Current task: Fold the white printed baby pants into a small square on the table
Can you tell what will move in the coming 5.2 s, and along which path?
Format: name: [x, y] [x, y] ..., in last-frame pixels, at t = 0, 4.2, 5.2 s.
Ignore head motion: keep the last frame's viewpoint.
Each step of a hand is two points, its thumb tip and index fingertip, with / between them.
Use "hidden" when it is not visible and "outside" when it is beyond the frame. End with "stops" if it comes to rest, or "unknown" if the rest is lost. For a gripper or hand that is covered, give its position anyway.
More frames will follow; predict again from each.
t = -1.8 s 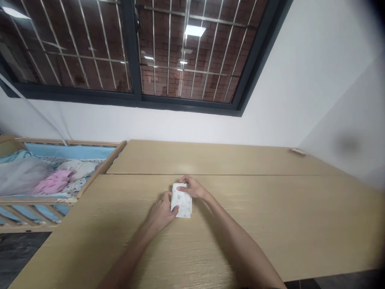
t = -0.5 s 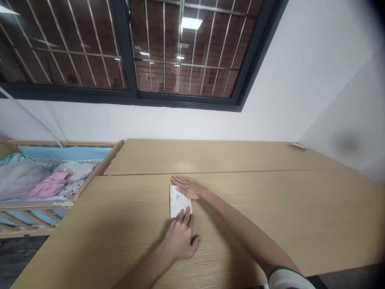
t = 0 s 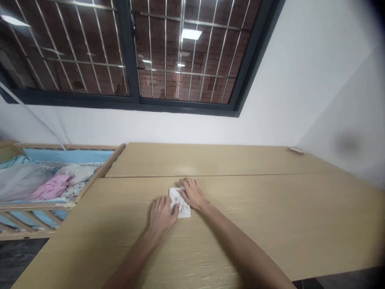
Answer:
white printed baby pants: [180, 203] [173, 255] [177, 219]
left hand: [176, 203]/[171, 203] [115, 211]/[111, 206] [162, 179]/[158, 176]
right hand: [180, 189]/[179, 180] [211, 213]/[208, 204] [194, 177]/[191, 175]

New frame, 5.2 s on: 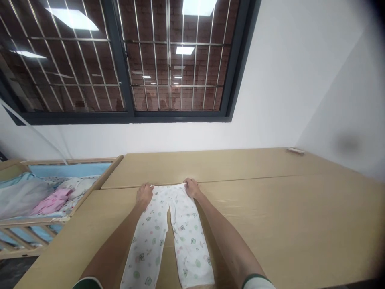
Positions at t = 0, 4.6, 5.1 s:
white printed baby pants: [170, 229] [162, 252] [159, 221]
right hand: [187, 184]/[184, 183] outside [168, 210]/[167, 206]

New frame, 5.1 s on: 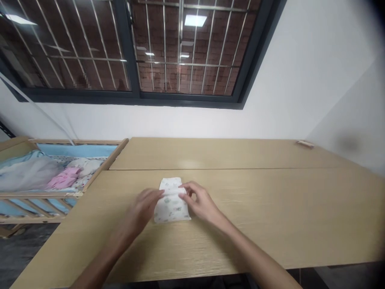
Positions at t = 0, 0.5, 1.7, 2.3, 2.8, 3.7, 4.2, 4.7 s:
white printed baby pants: [172, 202] [173, 197] [171, 200] [170, 195] [173, 208] [171, 194] stops
left hand: [159, 197]/[164, 194] [168, 178]/[169, 177] [178, 228]/[173, 212] [160, 216]/[168, 214] [165, 231]/[167, 226] [160, 189]/[160, 187] [160, 189]/[160, 188] [170, 193]/[167, 183]
right hand: [181, 194]/[179, 190] [180, 178]/[179, 174] [160, 185]/[157, 175] [172, 209]/[172, 202] [185, 220]/[179, 218] [181, 184]/[179, 183] [181, 184]/[180, 184] [180, 191]/[179, 181]

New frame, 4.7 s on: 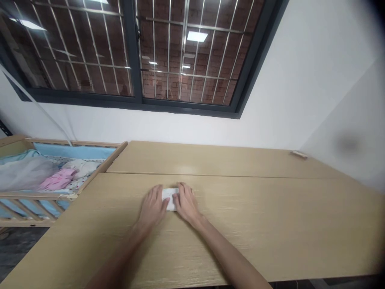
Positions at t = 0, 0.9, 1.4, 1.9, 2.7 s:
white printed baby pants: [170, 199] [168, 199] [169, 191] [170, 200] [169, 201]
left hand: [167, 197]/[164, 187] [169, 214]/[165, 195] [161, 195]/[159, 189] [170, 208]/[165, 200] [181, 226]/[175, 207]
right hand: [177, 194]/[176, 184] [173, 212]/[172, 193] [179, 181]/[180, 173] [170, 187]/[168, 181] [168, 190]/[163, 181]

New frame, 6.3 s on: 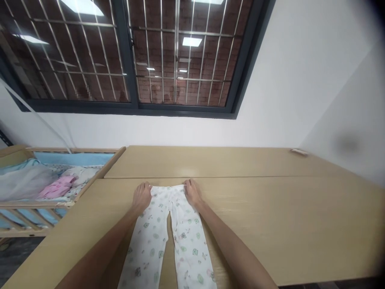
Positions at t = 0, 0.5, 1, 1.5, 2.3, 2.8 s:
white printed baby pants: [168, 231] [169, 222] [169, 225] [167, 224] stops
left hand: [149, 186]/[149, 187] [154, 179]/[150, 179] [180, 201]/[178, 201] [211, 270]/[203, 260] [199, 258]/[200, 263] [197, 255]/[196, 261]
right hand: [187, 186]/[184, 185] [186, 179]/[183, 176] stops

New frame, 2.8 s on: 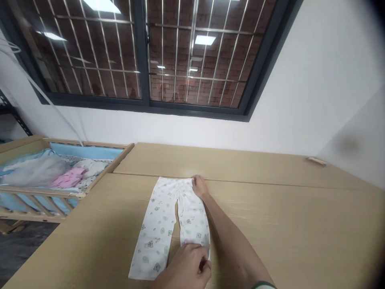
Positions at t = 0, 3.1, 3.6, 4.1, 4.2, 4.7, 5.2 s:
white printed baby pants: [173, 225] [154, 223] [160, 225] [169, 228] [167, 226] [167, 214] [165, 214]
right hand: [194, 179]/[192, 179] [154, 281]/[147, 271] unknown

